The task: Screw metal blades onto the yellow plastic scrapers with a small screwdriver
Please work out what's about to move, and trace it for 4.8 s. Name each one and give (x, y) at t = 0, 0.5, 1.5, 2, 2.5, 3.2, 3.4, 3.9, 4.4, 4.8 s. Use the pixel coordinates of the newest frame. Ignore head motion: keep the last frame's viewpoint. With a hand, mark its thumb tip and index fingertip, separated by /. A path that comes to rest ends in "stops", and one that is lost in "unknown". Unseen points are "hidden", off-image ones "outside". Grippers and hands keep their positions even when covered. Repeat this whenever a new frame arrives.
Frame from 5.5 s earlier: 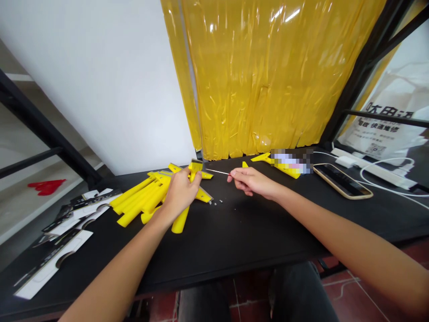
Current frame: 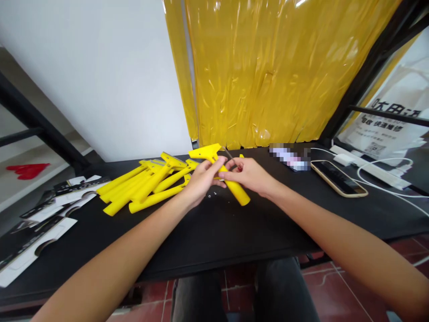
yellow plastic scraper: (225, 174) (182, 174) (185, 185) (178, 185) (188, 188) (191, 195) (192, 195) (192, 198) stops
small screwdriver: (231, 158) (248, 172) (234, 169) (240, 168) (230, 163) (225, 170) (225, 170) (231, 169) stops
metal blade: (252, 181) (252, 181) (233, 175) (243, 174) (229, 166) (221, 176) (221, 175) (225, 169) (222, 175) (221, 175)
left hand: (225, 158)/(227, 163) (200, 152)/(199, 160) (211, 165)/(210, 171) (208, 169)/(203, 176) (216, 178)/(209, 187) (226, 183)/(215, 195) (226, 184)/(216, 195) (227, 185)/(216, 196) (227, 180)/(217, 193) (228, 181)/(216, 193)
right hand: (220, 173)/(226, 173) (248, 181)/(254, 180) (230, 176)/(234, 179) (240, 174)/(243, 177) (229, 169)/(227, 172) (219, 178)/(225, 177) (220, 178)/(227, 178) (222, 173)/(232, 175) (222, 175)/(223, 173) (222, 175)/(223, 173)

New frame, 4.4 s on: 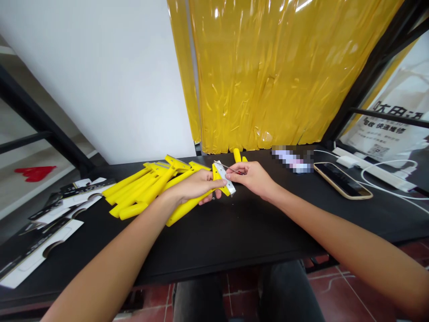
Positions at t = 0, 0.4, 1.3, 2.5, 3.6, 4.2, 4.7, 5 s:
yellow plastic scraper: (196, 199) (195, 200) (184, 191) (185, 193) (191, 200) stops
small screwdriver: (235, 171) (234, 171) (223, 186) (252, 155) (228, 169) (227, 173) (226, 176) (227, 177)
metal blade: (225, 177) (225, 177) (206, 168) (209, 173) (220, 179) (222, 182) stops
small yellow clamp plate: (245, 159) (245, 159) (245, 159) (248, 162) (226, 176) stops
left hand: (231, 183)/(221, 195) (232, 183)/(220, 195) (211, 172)/(204, 183) (215, 177)/(206, 191) (224, 184)/(216, 197) (220, 191)/(216, 201) (228, 190)/(217, 202) (228, 191)/(216, 204)
right hand: (226, 177)/(226, 175) (225, 177)/(227, 176) (218, 195)/(215, 190) (246, 162)/(251, 163) (224, 176)/(224, 175) (221, 176)/(225, 179) (218, 182)/(226, 182) (217, 183)/(226, 183)

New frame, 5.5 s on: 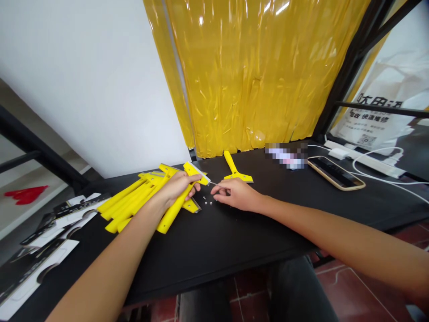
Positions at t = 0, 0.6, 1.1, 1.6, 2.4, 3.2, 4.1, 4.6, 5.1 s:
yellow plastic scraper: (181, 199) (181, 199) (189, 201) (189, 204) (189, 205) (213, 166) (212, 170) (182, 188) (191, 194)
small screwdriver: (219, 186) (216, 193) (223, 185) (223, 187) (225, 180) (235, 171) (232, 178) (220, 191) (227, 170)
metal blade: (200, 173) (204, 175) (211, 175) (211, 176) (215, 181) (221, 166) (218, 168) (199, 159) (209, 165)
small yellow clamp plate: (196, 174) (200, 177) (208, 177) (208, 178) (211, 183) (217, 168) (215, 171) (198, 163) (207, 169)
left hand: (204, 175)/(199, 188) (206, 183)/(203, 194) (213, 184)/(211, 198) (212, 185)/(211, 198) (212, 190)/(213, 192) (213, 182)/(222, 174) (212, 181)/(217, 179) (199, 166)/(190, 165) (209, 174)/(202, 171)
right hand: (216, 196)/(215, 194) (212, 203)/(213, 202) (216, 187)/(212, 185) (217, 190)/(212, 189) (214, 196)/(218, 192) (218, 177)/(223, 178) (224, 164)/(221, 174) (216, 201)/(213, 199) (218, 180)/(217, 181)

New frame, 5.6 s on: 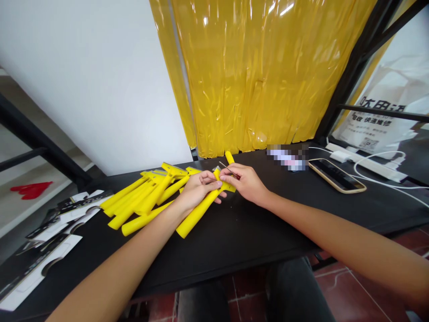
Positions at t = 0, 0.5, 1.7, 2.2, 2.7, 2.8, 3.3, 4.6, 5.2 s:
small screwdriver: (231, 172) (229, 170) (231, 152) (241, 156) (241, 158) (241, 157) (239, 160) (235, 164) (232, 163)
metal blade: (223, 174) hidden (231, 176) (225, 173) (224, 173) (225, 173) (226, 174) (220, 172) (212, 165)
small yellow clamp plate: (225, 182) (227, 185) (229, 180) (224, 177) (223, 176) (224, 177) (225, 177) (219, 176) (210, 169)
tiny silver screw: hidden hidden hidden (217, 174) (217, 174) (217, 174) (218, 174) (214, 173) (207, 167)
left hand: (226, 183)/(217, 180) (227, 185)/(218, 183) (225, 181)/(220, 184) (220, 179)/(217, 180) (219, 179)/(216, 180) (219, 179)/(216, 180) (221, 180)/(215, 180) (220, 178)/(212, 178) (215, 171)/(205, 173)
right hand: (222, 177)/(221, 179) (221, 179)/(222, 179) (237, 157)/(227, 150) (241, 149)/(242, 151) (239, 153)/(242, 155) (239, 153)/(241, 155) (237, 154)/(240, 157) (234, 159)/(238, 160) (230, 168)/(234, 166)

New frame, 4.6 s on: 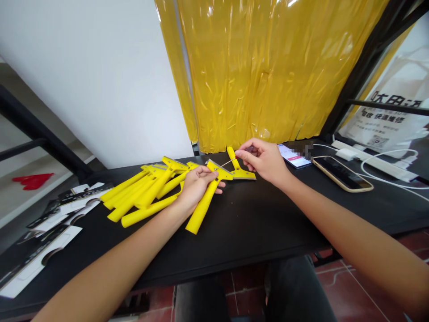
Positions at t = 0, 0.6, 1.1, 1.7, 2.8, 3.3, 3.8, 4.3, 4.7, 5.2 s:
yellow plastic scraper: (208, 195) (203, 191) (201, 190) (195, 186) (194, 185) (194, 185) (194, 186) (194, 186) (196, 186) (199, 183)
metal blade: (221, 167) (213, 160) (210, 159) (206, 152) (206, 151) (207, 152) (208, 153) (208, 152) (210, 152) (213, 150)
small yellow clamp plate: (220, 171) (211, 164) (208, 163) (204, 155) (204, 155) (206, 155) (206, 156) (207, 156) (209, 157) (212, 155)
tiny silver screw: (215, 168) (208, 162) (205, 161) hidden hidden hidden hidden hidden (203, 155) (205, 153)
left hand: (221, 174)/(213, 173) (216, 166)/(205, 168) (213, 165)/(203, 167) (208, 161)/(198, 161) (208, 161)/(198, 161) (209, 162)/(200, 162) stops
right hand: (236, 153)/(240, 155) (231, 162)/(236, 161) (234, 160)/(236, 159) (237, 154)/(241, 161) (235, 158)/(237, 163) (234, 159)/(235, 164) (234, 162)/(236, 162) stops

